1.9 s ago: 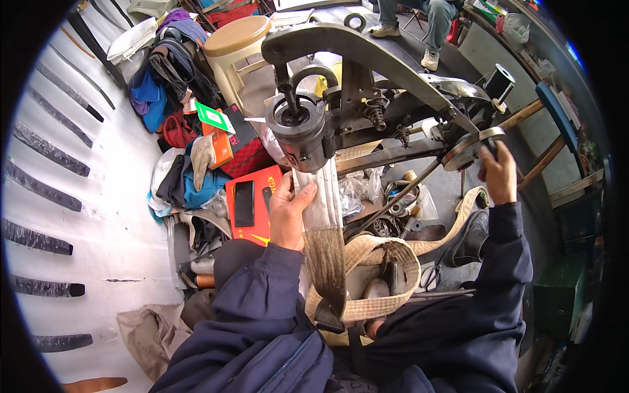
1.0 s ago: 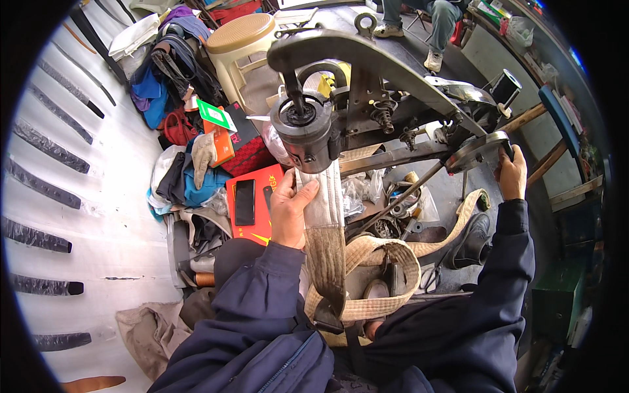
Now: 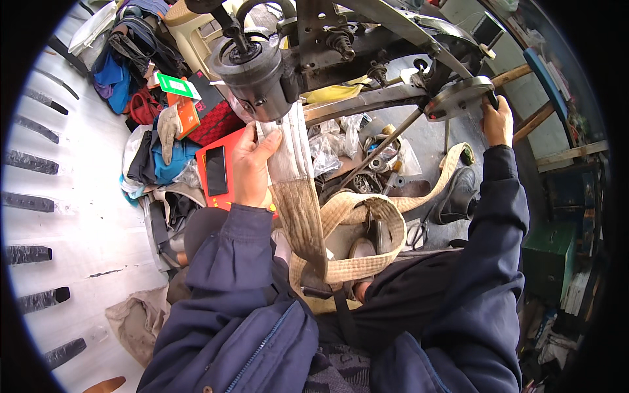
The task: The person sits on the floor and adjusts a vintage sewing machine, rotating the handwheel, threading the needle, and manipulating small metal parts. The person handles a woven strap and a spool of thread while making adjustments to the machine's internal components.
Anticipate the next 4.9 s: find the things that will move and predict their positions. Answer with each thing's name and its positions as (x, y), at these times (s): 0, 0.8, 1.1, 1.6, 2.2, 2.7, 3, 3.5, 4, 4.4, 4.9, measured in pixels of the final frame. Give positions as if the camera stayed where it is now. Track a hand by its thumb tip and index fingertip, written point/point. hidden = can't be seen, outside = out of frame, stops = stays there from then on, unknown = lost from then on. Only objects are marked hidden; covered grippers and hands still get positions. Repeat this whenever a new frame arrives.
left hand: (277, 132)/(277, 118) (287, 148)/(279, 130) (290, 147)/(281, 129) (289, 144)/(281, 124) (287, 143)/(278, 122) (285, 141)/(275, 121) (285, 140)/(277, 119) (288, 140)/(279, 120) (292, 151)/(284, 129) (294, 155)/(283, 129) (293, 152)/(281, 125)
right hand: (483, 94)/(486, 101) (449, 121)/(452, 128) (472, 100)/(471, 103) (465, 116)/(471, 117) (485, 101)/(490, 108) (457, 99)/(458, 106) (481, 101)/(485, 105) (454, 106)/(454, 111) (484, 107)/(489, 108) (434, 127)/(436, 133) (481, 108)/(486, 112)

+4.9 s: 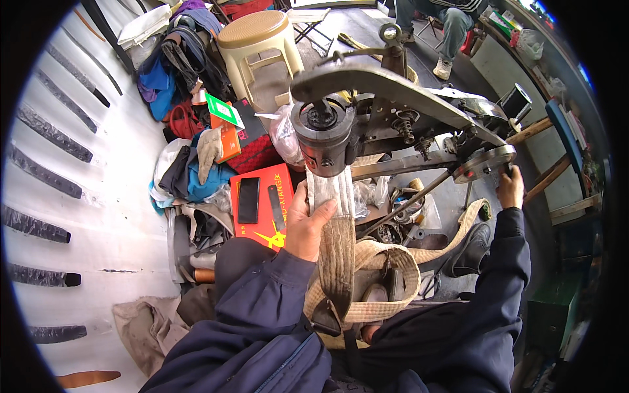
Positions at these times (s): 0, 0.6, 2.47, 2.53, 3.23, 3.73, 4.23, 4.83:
beige woven strap: (337, 230) (338, 227) (337, 222) (336, 223) (338, 220) stops
left hand: (335, 202)/(326, 174) (333, 199)/(326, 173) (334, 191)/(328, 170) (334, 192)/(328, 170) (333, 190)/(327, 169) (330, 187)/(323, 162) (330, 184)/(324, 159) (331, 198)/(325, 177)
right hand: (502, 168)/(506, 172) (507, 162)/(509, 165) (462, 187)/(463, 188) (456, 187)/(457, 187) (461, 186)/(463, 185) (494, 168)/(499, 171) (502, 157)/(505, 160) (481, 169)/(480, 167)

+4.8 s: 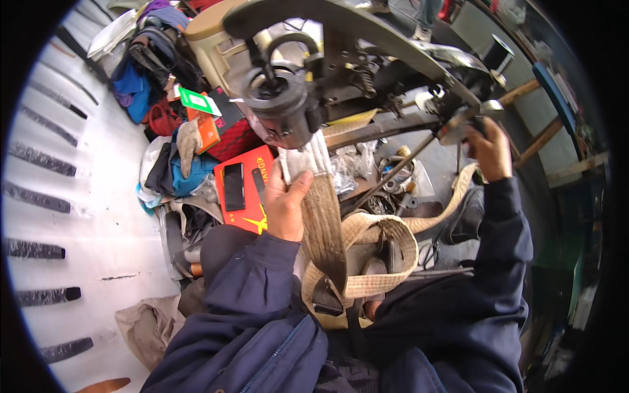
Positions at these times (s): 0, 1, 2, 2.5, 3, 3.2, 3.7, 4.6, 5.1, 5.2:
beige woven strap: (318, 190) (318, 187) (320, 187) (321, 186) (336, 185) (340, 180) (340, 178) (329, 182) stops
metal sewing machine handwheel: (470, 122) (472, 126) (472, 123) (477, 124) (481, 123) (487, 118) (482, 123) stops
left hand: (309, 172)/(301, 151) (312, 168)/(304, 144) (312, 165)/(306, 143) (314, 161)/(308, 139) (325, 155)/(314, 132) (326, 152)/(315, 133) (325, 151)/(315, 133) (322, 167)/(310, 148) (318, 167)/(305, 146) (318, 167)/(306, 145)
right hand: (468, 130)/(467, 128) (486, 138)/(490, 136) (447, 149)/(449, 154) (482, 134)/(485, 140) (501, 115)/(500, 119) (500, 124)/(499, 126) (500, 115)/(500, 120) (502, 122)/(504, 130) (483, 126)/(485, 135) (500, 120)/(500, 126)

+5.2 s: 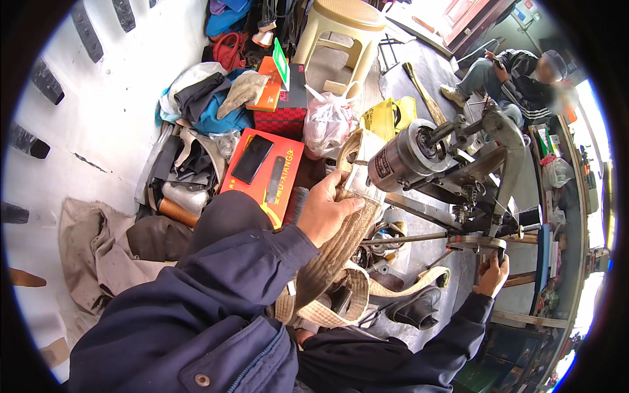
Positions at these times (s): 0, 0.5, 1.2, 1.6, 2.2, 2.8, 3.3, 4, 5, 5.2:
left hand: (362, 203)/(362, 178) (370, 202)/(368, 176) (367, 201)/(368, 176) (361, 197)/(361, 179) (359, 193)/(358, 178) (357, 195)/(356, 176) (358, 193)/(356, 173) stops
right hand: (495, 251)/(491, 255) (456, 246)/(453, 255) (456, 252)/(452, 253) (494, 251)/(491, 258) (491, 251)/(488, 256) (450, 247)/(452, 250) (458, 252)/(460, 258) (471, 254)/(472, 259) (442, 251)/(442, 254) (482, 248)/(479, 251)

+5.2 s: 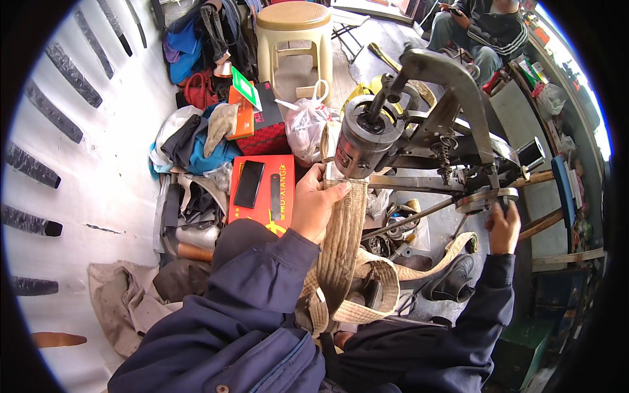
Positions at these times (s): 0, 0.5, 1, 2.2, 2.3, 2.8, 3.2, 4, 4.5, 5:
beige woven strap: (351, 199) (350, 198) (349, 198) (349, 198) (349, 197) (361, 202) stops
metal sewing machine handwheel: (486, 199) (488, 198) (490, 198) (490, 198) (490, 197) (502, 197) (504, 202) (494, 202) (488, 198) (488, 198)
left hand: (347, 184)/(342, 167) (348, 182)/(348, 168) (326, 166)/(347, 166) (326, 170)/(344, 167) (322, 167)/(347, 166) (338, 166)/(351, 179) (342, 172)/(351, 175) (341, 174)/(349, 173) (347, 160)/(352, 174) (352, 167)/(353, 171)
right hand: (495, 203)/(494, 206) (507, 203)/(511, 209) (506, 205)/(507, 213) (510, 203)/(514, 208) (509, 203)/(514, 207) (516, 202)/(517, 207) (516, 214)/(515, 210) (531, 196)/(519, 202) (463, 170)/(456, 172) (455, 164)/(453, 154)

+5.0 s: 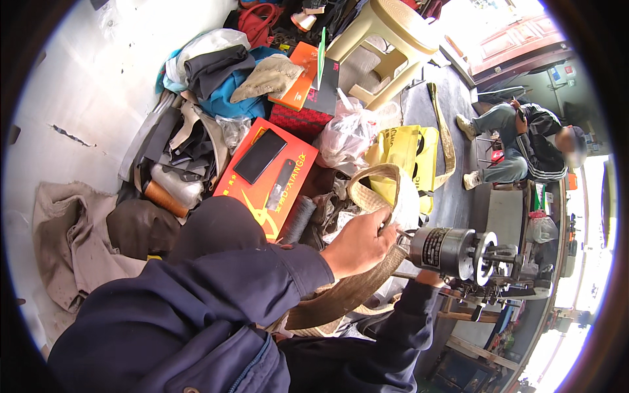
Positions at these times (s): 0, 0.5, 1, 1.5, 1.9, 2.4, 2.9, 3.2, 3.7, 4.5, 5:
beige woven strap: (386, 263) (366, 261) (338, 263) (334, 261) (331, 263) (333, 264) (330, 276) (319, 266) (309, 257) (330, 272) (325, 273)
black-handled scissors: (343, 329) (343, 329) (343, 329) (343, 329) (343, 329) (343, 329) (343, 329) (343, 329) (335, 326) (348, 323) (423, 377)
left hand: (398, 227)/(392, 225) (376, 227)/(369, 230) (364, 236)/(375, 224) (358, 230)/(361, 202) (353, 235)/(370, 227) (355, 235)/(365, 234) (345, 240)/(360, 237) (337, 221)/(352, 213) (332, 214)/(347, 202) (345, 233)/(360, 224) (352, 239)/(370, 236)
right hand: (453, 249)/(454, 238) (428, 261)/(446, 249) (383, 308)/(391, 297) (383, 315)/(394, 304) (443, 305)/(481, 277) (439, 300)/(457, 293) (345, 290)/(346, 290) (390, 299)/(391, 296) (337, 329)/(339, 330) (336, 326)/(339, 331) (412, 373)/(407, 371)

